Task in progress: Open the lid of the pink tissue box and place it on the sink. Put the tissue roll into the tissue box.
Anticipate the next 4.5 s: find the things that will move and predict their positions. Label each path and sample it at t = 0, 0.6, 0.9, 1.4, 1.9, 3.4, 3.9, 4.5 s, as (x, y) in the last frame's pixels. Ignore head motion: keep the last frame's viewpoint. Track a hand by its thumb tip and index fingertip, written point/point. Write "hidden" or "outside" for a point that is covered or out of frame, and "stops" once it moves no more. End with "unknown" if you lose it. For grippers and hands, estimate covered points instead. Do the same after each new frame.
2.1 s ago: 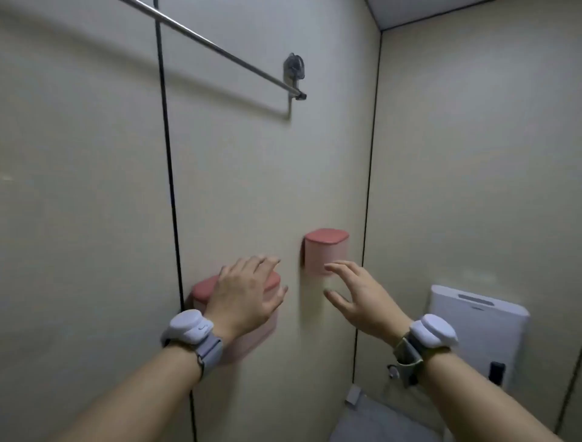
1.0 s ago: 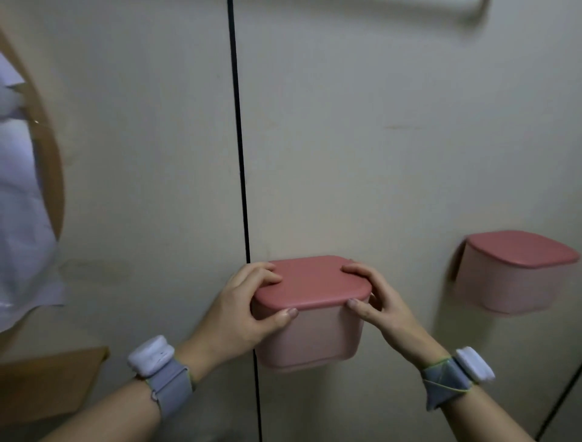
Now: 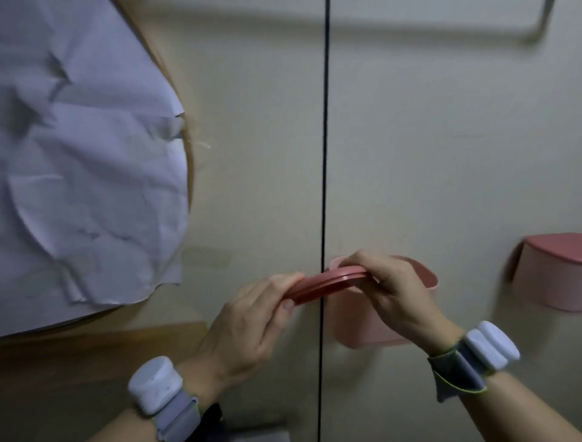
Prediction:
dark pink tissue box lid: (326, 283) outside outside outside outside outside stops
thin white tissue roll with loose sheet: hidden hidden hidden hidden hidden outside outside (384, 376)
left hand: (290, 298)/(302, 271) (214, 419)/(223, 397) outside outside outside outside outside (368, 383)/(373, 366)
right hand: (344, 273)/(340, 274) outside/(274, 440) outside outside/(286, 438) outside outside outside (418, 392)/(409, 364)

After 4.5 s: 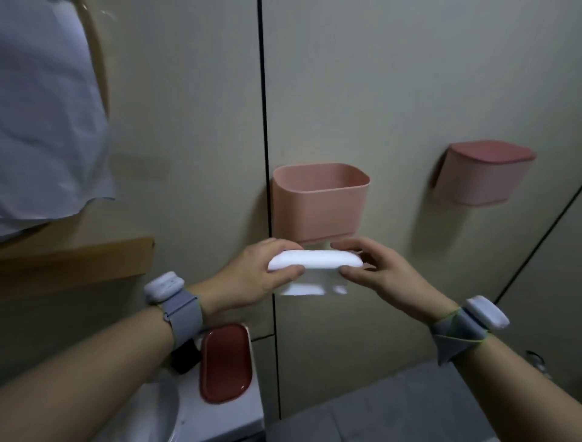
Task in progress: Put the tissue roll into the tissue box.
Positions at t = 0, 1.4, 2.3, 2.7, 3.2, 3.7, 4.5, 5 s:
thin white tissue roll with loose sheet: (315, 261) (311, 96) (313, 93) (317, 86) (326, 77) (318, 78) (327, 105) (330, 112)
left hand: (301, 267)/(306, 255) (296, 98)/(297, 79) (301, 90)/(300, 86) (299, 91)/(304, 70) (309, 87)/(312, 66) (296, 84)/(294, 69) (300, 101)/(302, 93) (295, 103)/(304, 96)
right hand: (341, 268)/(335, 249) (331, 97)/(326, 79) (332, 104)/(327, 81) (341, 72)/(333, 83) (347, 71)/(338, 81) (343, 102)/(334, 104) (311, 216)/(302, 226) (311, 219)/(295, 226)

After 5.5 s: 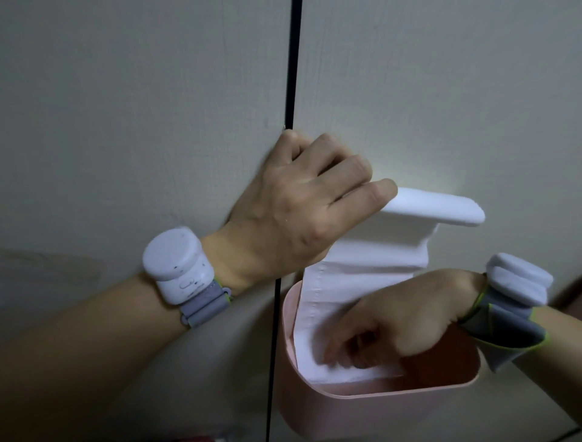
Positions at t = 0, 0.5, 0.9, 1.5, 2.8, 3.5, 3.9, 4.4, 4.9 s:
thin white tissue roll with loose sheet: (414, 204) (412, 210) (411, 210) (414, 215) (393, 261) (371, 312) (337, 354) (345, 360) (363, 369)
left hand: (351, 182)/(373, 172) (353, 187)/(373, 178) (353, 190)/(373, 181) (367, 193)/(371, 182) (357, 273)/(372, 243) (353, 325)/(362, 298) (321, 317)/(317, 323) (324, 320)/(285, 335) (306, 327)/(315, 303)
right hand: (354, 360)/(324, 358) (376, 360)/(359, 373) (389, 354)/(379, 371) (390, 317)/(369, 322) (418, 277)/(402, 257) (394, 330)/(385, 307) (369, 359)/(353, 345) (374, 359)/(356, 344) (392, 335)/(372, 311)

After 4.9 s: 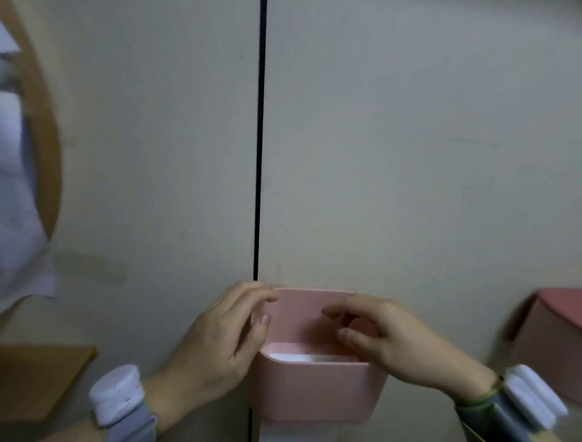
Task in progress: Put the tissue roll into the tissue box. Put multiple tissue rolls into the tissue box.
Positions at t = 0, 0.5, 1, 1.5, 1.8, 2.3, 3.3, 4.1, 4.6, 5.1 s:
thick white tissue roll with ragged end: hidden hidden outside outside outside outside outside (320, 313) (319, 297) (286, 337)
white tissue roll with pale band: hidden hidden outside outside outside outside outside (146, 328) (208, 330) (207, 346)
left hand: (264, 311)/(276, 299) outside outside outside outside outside outside (153, 350)/(161, 295) (210, 344)/(203, 303) (207, 366)/(203, 317)
right hand: (337, 331)/(324, 313) outside outside outside outside outside outside (328, 307)/(332, 267) (318, 300)/(311, 270) (301, 339)/(294, 319)

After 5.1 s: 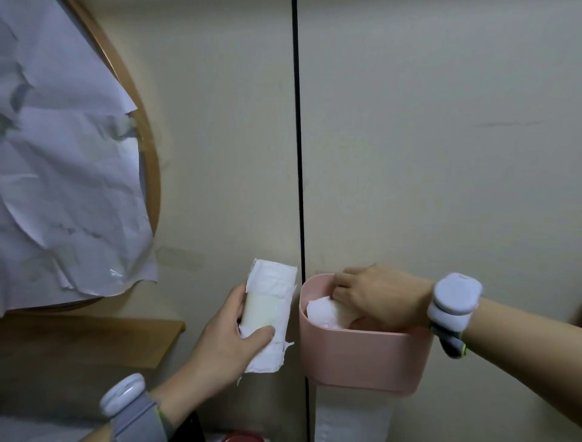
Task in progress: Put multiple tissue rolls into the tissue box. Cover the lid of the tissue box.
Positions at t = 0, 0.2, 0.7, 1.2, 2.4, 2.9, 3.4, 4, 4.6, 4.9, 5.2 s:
dark pink tissue box lid: (244, 438) (244, 438) (244, 438) (244, 438) (244, 438) (244, 438) (244, 438) outside outside (225, 372) (219, 286)
thick white tissue roll with ragged end: (332, 313) (331, 317) (335, 315) (354, 316) hidden hidden hidden hidden hidden hidden hidden
white tissue roll with pale band: (267, 315) (264, 318) (258, 298) (363, 243) (367, 315) (333, 321) stops
left hand: (268, 330)/(263, 294) (264, 334)/(261, 293) (259, 316)/(259, 266) (350, 263)/(368, 215) (358, 322)/(337, 332) (257, 324)/(269, 313) outside outside outside (143, 367)/(153, 359) (107, 283)/(110, 275)
right hand: (346, 318)/(340, 301) (344, 312)/(329, 304) (353, 315)/(329, 304) (431, 235)/(417, 220) (378, 321)/(384, 331) (289, 320)/(272, 312) outside outside outside (209, 384)/(209, 358) (224, 332)/(223, 300)

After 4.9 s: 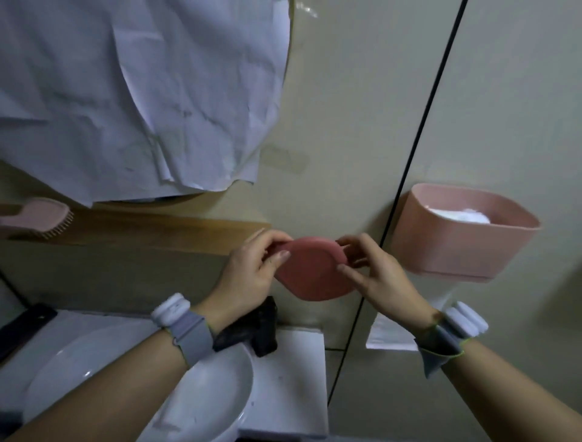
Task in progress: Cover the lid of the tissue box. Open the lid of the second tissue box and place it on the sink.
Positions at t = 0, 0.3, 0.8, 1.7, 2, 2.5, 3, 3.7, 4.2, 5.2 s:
dark pink tissue box lid: (314, 268) (318, 189) (440, 162) (471, 203) (460, 205) (460, 207) (463, 208) (444, 207) stops
left hand: (286, 248)/(291, 242) (255, 167)/(261, 159) (375, 147)/(386, 144) (427, 196)/(424, 195) (426, 200)/(421, 191) (438, 207)/(418, 184) (449, 207)/(420, 185) outside outside outside
right hand: (337, 265)/(337, 245) (370, 219)/(374, 190) (506, 186)/(527, 143) (548, 222)/(534, 187) (532, 228)/(516, 195) (527, 228)/(516, 194) (528, 229)/(526, 204) outside outside outside

